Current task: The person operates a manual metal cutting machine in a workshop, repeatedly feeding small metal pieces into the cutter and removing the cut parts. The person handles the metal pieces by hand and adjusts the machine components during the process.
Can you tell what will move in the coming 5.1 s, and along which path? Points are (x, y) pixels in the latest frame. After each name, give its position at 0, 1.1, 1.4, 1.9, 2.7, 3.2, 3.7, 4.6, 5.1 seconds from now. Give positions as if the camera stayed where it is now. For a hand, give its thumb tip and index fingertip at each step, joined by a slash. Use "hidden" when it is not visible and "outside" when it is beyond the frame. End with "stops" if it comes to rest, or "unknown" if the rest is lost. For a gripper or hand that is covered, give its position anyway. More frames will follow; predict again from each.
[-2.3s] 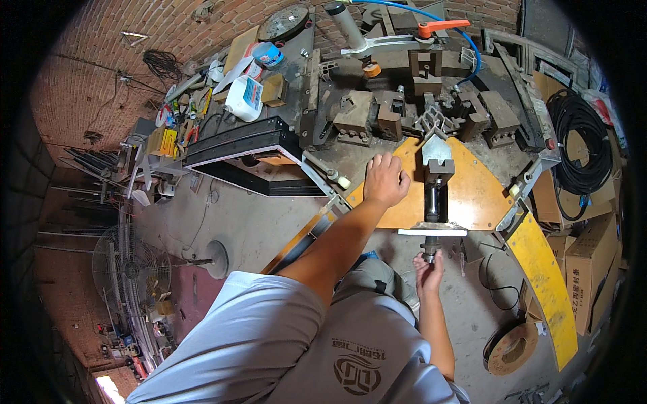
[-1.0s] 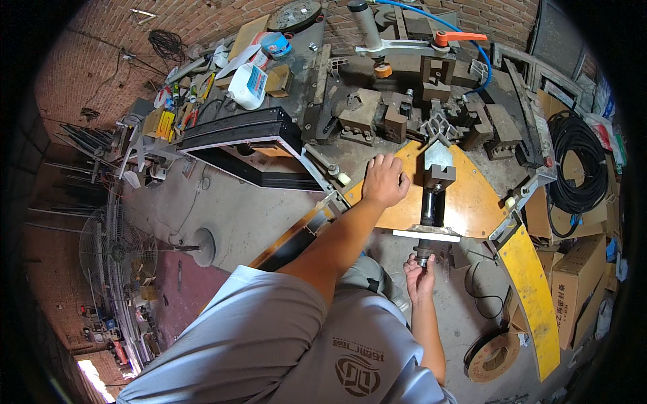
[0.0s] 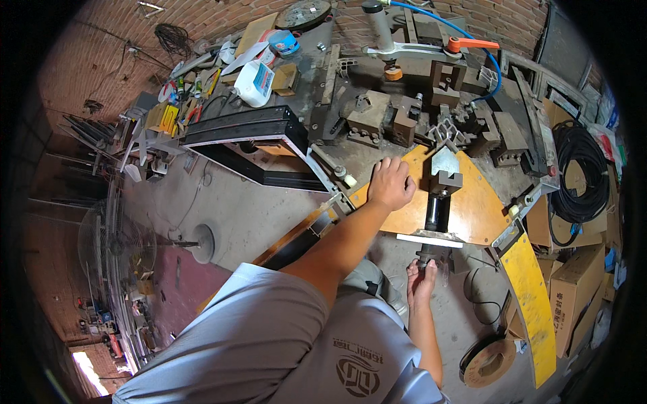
right hand: (433, 262)/(425, 258) (420, 261)/(426, 259) (433, 261)/(422, 259) stops

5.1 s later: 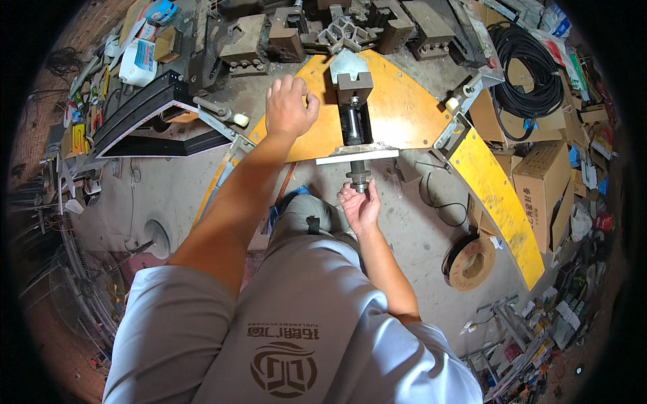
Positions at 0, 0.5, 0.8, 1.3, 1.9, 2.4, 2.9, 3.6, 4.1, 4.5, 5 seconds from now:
right hand: (367, 180)/(356, 179) (368, 181)/(358, 181) (370, 180)/(357, 181) (368, 182)/(358, 184) (360, 180)/(350, 182) (351, 181)/(353, 186) stops

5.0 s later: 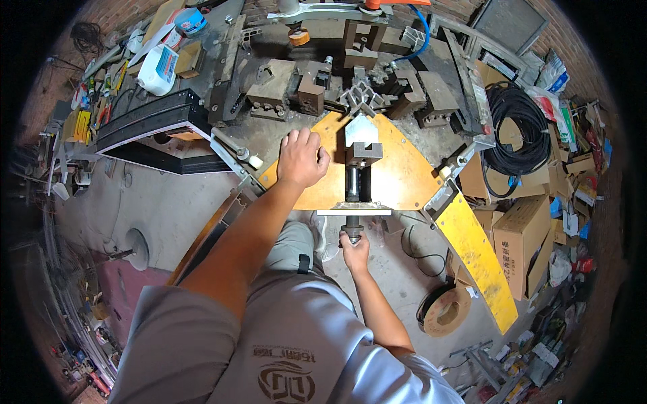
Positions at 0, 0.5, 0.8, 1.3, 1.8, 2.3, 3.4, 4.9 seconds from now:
left hand: (322, 150)/(315, 146) (324, 153)/(316, 149) (344, 138)/(343, 123) (356, 122)/(356, 116) (352, 117)/(355, 108) (356, 118)/(353, 111) (354, 112)/(346, 105) (359, 114)/(347, 105)
right hand: (341, 233)/(343, 234) (346, 234)/(347, 233) (343, 235)/(343, 236) (341, 234)/(346, 232) (342, 234)/(348, 231) (355, 234)/(348, 233) (348, 232)/(349, 229) (350, 233)/(346, 229)

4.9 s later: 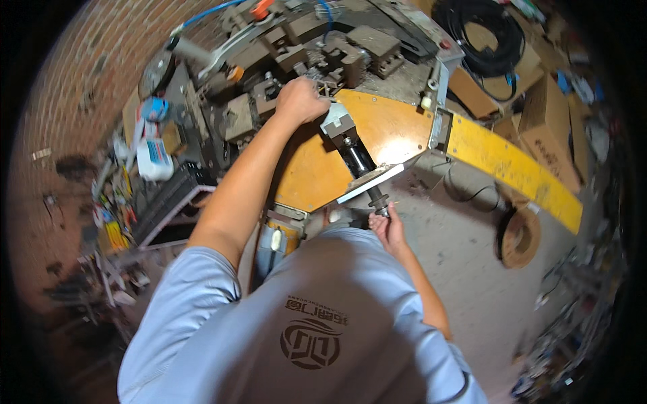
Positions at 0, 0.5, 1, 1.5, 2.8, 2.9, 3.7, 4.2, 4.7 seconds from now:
right hand: (382, 207)/(379, 205) (393, 209)/(390, 206) (396, 208)/(388, 208) (398, 203)/(382, 210) (376, 206)/(375, 204) (376, 207)/(375, 205) (381, 206)/(378, 204) (380, 207)/(379, 205) (384, 205)/(380, 205)

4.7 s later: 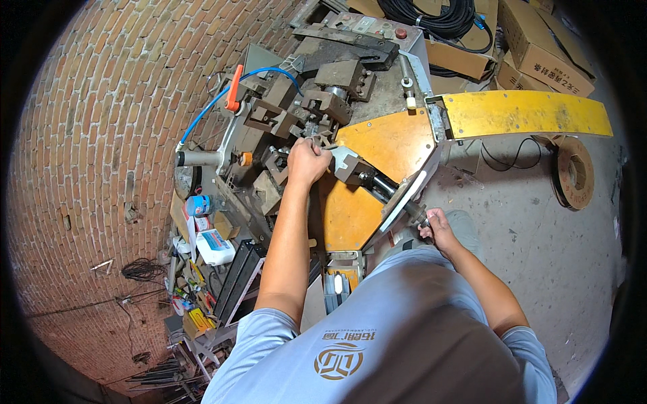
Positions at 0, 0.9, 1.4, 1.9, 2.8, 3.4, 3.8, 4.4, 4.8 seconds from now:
right hand: (428, 213)/(426, 214) (422, 219)/(422, 215) (419, 219)/(421, 214) (419, 222)/(421, 217) (420, 225)/(426, 212) (422, 224)/(428, 212) (420, 224)/(428, 212) (427, 219)/(430, 212) (432, 219)/(435, 211)

